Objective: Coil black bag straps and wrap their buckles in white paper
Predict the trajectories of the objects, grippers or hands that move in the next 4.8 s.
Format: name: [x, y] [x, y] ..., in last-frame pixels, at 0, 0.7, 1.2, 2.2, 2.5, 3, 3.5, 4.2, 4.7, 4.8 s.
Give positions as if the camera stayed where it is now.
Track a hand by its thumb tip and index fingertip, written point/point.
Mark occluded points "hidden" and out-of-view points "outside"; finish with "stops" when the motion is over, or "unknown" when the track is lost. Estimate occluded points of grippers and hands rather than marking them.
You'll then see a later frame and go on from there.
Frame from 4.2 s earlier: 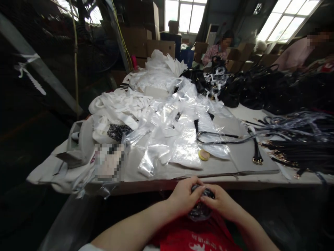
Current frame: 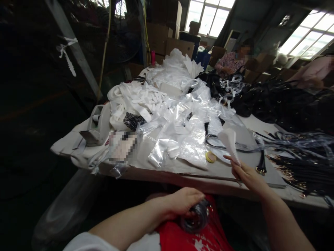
black strap in clear sleeve: [195, 217] [196, 218] [196, 217] [198, 217] [198, 218] [199, 218] [199, 217] [192, 213] [190, 222] [191, 221]
white serrated paper strip: [230, 144] [214, 154] [230, 151] [230, 152] [229, 152] [228, 151] [235, 159] [195, 210] hidden hidden
long white serrated paper strip: [231, 149] [214, 154] [222, 158] stops
white paper strip: [230, 144] [214, 154] [230, 151] [230, 152] [232, 151] [234, 149] [244, 151] [247, 160] stops
left hand: [205, 196]/[205, 204] [209, 201]/[201, 214] [208, 201]/[200, 213] [208, 202]/[203, 213] [208, 203]/[203, 214] [209, 203]/[205, 214] [208, 203]/[205, 214] [199, 193]/[196, 207] [198, 198]/[199, 210] [198, 198]/[198, 211]
right hand: [230, 164]/[224, 161] [217, 164]/[219, 160] [237, 157]/[235, 159] [231, 161]/[232, 159] [229, 159]/[231, 158] [229, 156]/[232, 156] [236, 154]/[235, 155] [205, 210]/[208, 215] [196, 208]/[198, 208] [197, 211]/[202, 210]

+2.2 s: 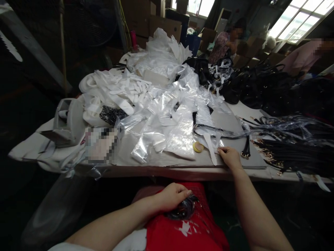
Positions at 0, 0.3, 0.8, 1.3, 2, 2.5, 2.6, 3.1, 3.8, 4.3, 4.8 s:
black strap in clear sleeve: [183, 208] [183, 208] [185, 207] [184, 207] [178, 204] [177, 213] [177, 212] [179, 212] [183, 209] [186, 198] [184, 202]
white serrated paper strip: [218, 140] [217, 140] [215, 139] [222, 146] [180, 202] hidden hidden hidden [186, 188] stops
white paper strip: [218, 140] [219, 138] [221, 136] [230, 139] [232, 147] stops
left hand: [193, 192]/[189, 202] [193, 193]/[189, 203] [194, 193]/[191, 202] [193, 193]/[190, 203] [185, 184]/[182, 198] [185, 189]/[185, 200] [184, 189]/[185, 201] [184, 192]/[187, 200] [188, 193]/[187, 200] [186, 186]/[187, 193] [188, 182]/[183, 194]
right hand: [218, 148]/[219, 146] [216, 147]/[218, 146] [216, 144]/[219, 144] [223, 142]/[221, 142] [189, 201]/[192, 205] [182, 198]/[184, 198] [183, 201]/[188, 200] [185, 199]/[187, 199] [186, 181]/[188, 189] [187, 182]/[188, 184] [191, 182]/[190, 184]

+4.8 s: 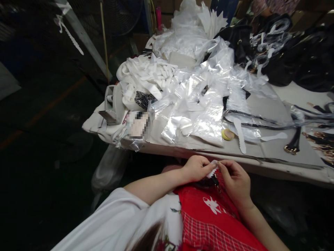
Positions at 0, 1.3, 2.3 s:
black strap in clear sleeve: [211, 181] [211, 178] [218, 163]
white serrated paper strip: [212, 169] [219, 163] [226, 153]
left hand: [217, 165]/[210, 175] [215, 153]/[214, 162] [220, 164]/[220, 155]
right hand: [220, 166]/[219, 167] [229, 158]/[226, 157] [223, 162]/[214, 160]

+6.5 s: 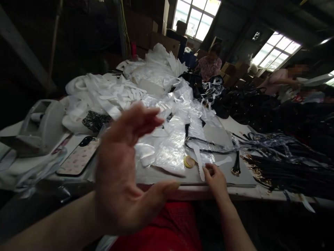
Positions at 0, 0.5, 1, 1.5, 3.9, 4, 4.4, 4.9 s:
black strap in clear sleeve with gold clasp: [210, 147] [210, 147] [210, 147] [209, 146] [197, 211] [191, 209] [181, 209] [186, 210]
long white serrated paper strip: [199, 162] [178, 144] [177, 156] stops
right hand: [203, 168]/[204, 166] [187, 150]/[186, 149] [224, 163]/[220, 159] [205, 152]/[201, 148] unknown

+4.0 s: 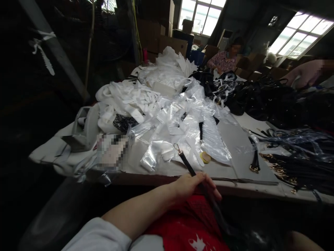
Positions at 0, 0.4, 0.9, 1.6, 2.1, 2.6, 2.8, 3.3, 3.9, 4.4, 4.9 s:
black strap in clear sleeve with gold clasp: [211, 200] [204, 198] [209, 198] [211, 200] [212, 196] [213, 201] [215, 199] [219, 194] [214, 187] [216, 183] [229, 195]
left hand: [206, 172]/[214, 188] [214, 223]/[212, 225] [195, 174]/[192, 182] [197, 182]/[196, 186] [198, 173]/[199, 203] [206, 184]/[211, 207] [210, 201]/[208, 217] [212, 199]/[215, 209] [201, 170]/[200, 180] [209, 167]/[216, 173] [225, 201]/[223, 205]
right hand: [274, 234]/[280, 237] [200, 197]/[193, 205] [210, 202]/[208, 216] [216, 207]/[217, 226] [221, 207]/[212, 199] [231, 204]/[219, 190] [231, 202]/[221, 189] [226, 198]/[219, 192] [223, 199]/[216, 210] [215, 196]/[210, 205] [233, 195]/[234, 204]

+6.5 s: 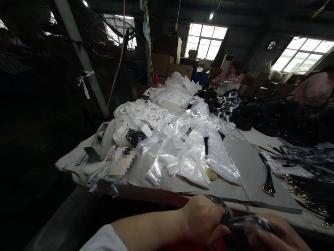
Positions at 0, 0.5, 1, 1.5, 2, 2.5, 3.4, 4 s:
black strap in clear sleeve with gold clasp: [229, 216] [210, 185] [219, 204] [203, 192] [185, 160] [197, 176] [208, 210] [203, 238]
left hand: [226, 220]/[220, 223] [200, 166]/[214, 187] [222, 213]/[212, 207] [195, 174]/[194, 198] [175, 145]/[185, 154] [198, 165]/[201, 167] [213, 195]/[213, 215] [209, 204]/[213, 205]

